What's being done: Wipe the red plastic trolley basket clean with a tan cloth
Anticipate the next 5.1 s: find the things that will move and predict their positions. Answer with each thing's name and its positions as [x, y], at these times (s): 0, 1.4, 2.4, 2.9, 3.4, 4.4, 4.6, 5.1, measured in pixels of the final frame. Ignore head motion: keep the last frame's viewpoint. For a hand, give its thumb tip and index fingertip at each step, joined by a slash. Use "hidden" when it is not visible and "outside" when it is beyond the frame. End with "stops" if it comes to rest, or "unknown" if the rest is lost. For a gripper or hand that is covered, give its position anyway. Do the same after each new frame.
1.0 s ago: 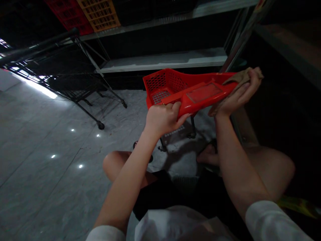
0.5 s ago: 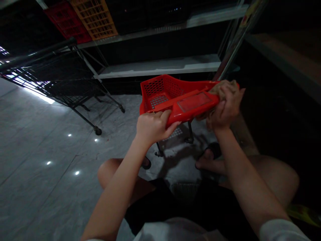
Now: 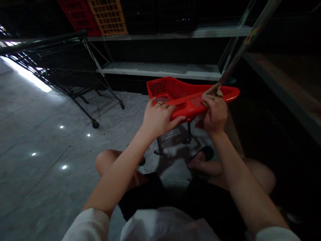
red plastic shopping trolley: [180, 99] [185, 97] [185, 103] [186, 103] [185, 104] [179, 106] [173, 104] [159, 105]
tan cloth: [212, 94] [179, 115] [178, 109] [195, 120] [181, 115] [178, 119] [178, 116] [164, 128]
left hand: [183, 117]/[175, 110] [173, 113]/[176, 100] [178, 102]/[183, 107] [194, 111]/[195, 113] [180, 109]/[181, 111] [184, 127]/[184, 116] [187, 127]/[189, 115] [166, 134]/[164, 126]
right hand: [206, 105]/[200, 99] [190, 106]/[186, 97] [206, 107]/[199, 113] [222, 107]/[212, 116] [200, 119]/[201, 124] [203, 112]/[202, 121] [196, 110]/[196, 117] [187, 106]/[190, 108]

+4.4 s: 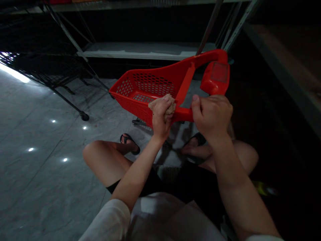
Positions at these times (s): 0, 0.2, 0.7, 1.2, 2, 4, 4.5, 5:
red plastic shopping trolley: [166, 90] [159, 88] [144, 90] [138, 92] [150, 86] [156, 82] [150, 82] [150, 82]
tan cloth: [164, 106] [163, 102] [152, 117] [146, 117] [144, 106] hidden [143, 110] [140, 117]
left hand: [171, 114]/[171, 102] [173, 114]/[176, 101] [155, 123]/[153, 115] [151, 125]/[145, 113] [148, 113]/[141, 99] unknown
right hand: [192, 96]/[192, 107] [185, 94]/[185, 103] [174, 90]/[179, 93] [163, 102]/[170, 104] [150, 97]/[157, 99] [152, 96]/[156, 97] [153, 94]/[158, 96] [153, 94]/[159, 96]

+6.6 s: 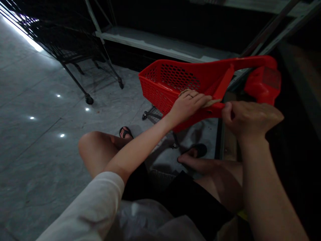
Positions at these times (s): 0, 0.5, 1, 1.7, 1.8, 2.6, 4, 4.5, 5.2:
red plastic shopping trolley: [192, 87] [190, 91] [173, 99] [173, 97] [172, 97] [171, 97] [170, 97] [172, 98] [174, 95]
tan cloth: [188, 94] [164, 94] [165, 111] hidden hidden hidden [177, 128] [186, 121] [182, 127]
left hand: [198, 103]/[206, 99] [175, 97]/[176, 97] [191, 117]/[194, 109] [206, 116]/[202, 108] [210, 115]/[207, 108] [193, 108]/[194, 102] [171, 129]/[178, 130] [172, 126]/[181, 127] [173, 128]/[174, 128]
right hand: [223, 109]/[228, 114] [242, 98]/[243, 101] [239, 97]/[236, 99] [237, 102]/[234, 107] [238, 102]/[234, 108] [234, 100]/[232, 104] [200, 100]/[198, 104] [195, 101]/[197, 99] [190, 118]/[192, 102]

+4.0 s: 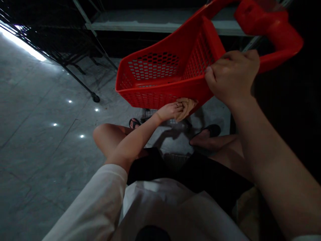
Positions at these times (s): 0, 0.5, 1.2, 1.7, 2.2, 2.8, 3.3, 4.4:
red plastic shopping trolley: [173, 72] [175, 72] [177, 68] [177, 68] [177, 67] [179, 66] [182, 69] [186, 61]
tan cloth: [185, 108] [194, 99] [190, 106] [187, 107] [192, 102] [195, 93] [215, 98] [185, 110]
left hand: [179, 110]/[186, 110] [179, 106]/[189, 105] [181, 108]/[182, 108] [177, 109]/[179, 111] [179, 109]/[183, 110] [184, 98]/[192, 99] [193, 81]/[201, 68] [194, 76]/[201, 73]
right hand: [208, 67]/[207, 74] [202, 69]/[204, 69] [198, 92]/[199, 73] [202, 93]/[200, 73] [206, 90]/[200, 75] [203, 96]/[200, 78] [213, 107]/[219, 93] [183, 114]/[180, 111]

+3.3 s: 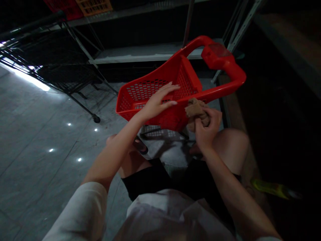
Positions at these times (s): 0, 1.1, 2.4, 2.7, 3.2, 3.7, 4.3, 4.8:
red plastic shopping trolley: [168, 94] [172, 86] [171, 85] [166, 86] [163, 84] stops
tan cloth: [197, 112] [179, 122] [191, 116] [166, 117] [179, 109] [165, 109] [167, 112] [168, 115]
left hand: [177, 101]/[182, 91] [180, 96]/[185, 93] [168, 98]/[173, 95] [167, 98]/[170, 96] [168, 93]/[170, 89] [167, 87]/[170, 86] [168, 90]/[172, 89] [167, 91]/[172, 90]
right hand: [198, 119]/[199, 108] [178, 126]/[175, 124] [195, 113]/[197, 110] [167, 117]/[168, 114] [180, 107]/[179, 103] [162, 108]/[162, 107] unknown

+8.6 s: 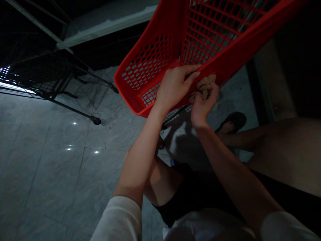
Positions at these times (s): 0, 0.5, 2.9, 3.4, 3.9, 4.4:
tan cloth: [205, 86] [214, 77] hidden [188, 105] [217, 69] [191, 98]
left hand: [197, 74]/[205, 69] [197, 74]/[205, 69] [196, 73]/[201, 71] [205, 65]/[211, 63] [159, 100]/[160, 104] [182, 94]/[177, 98]
right hand: [197, 95]/[205, 84] [204, 85]/[212, 79] unknown

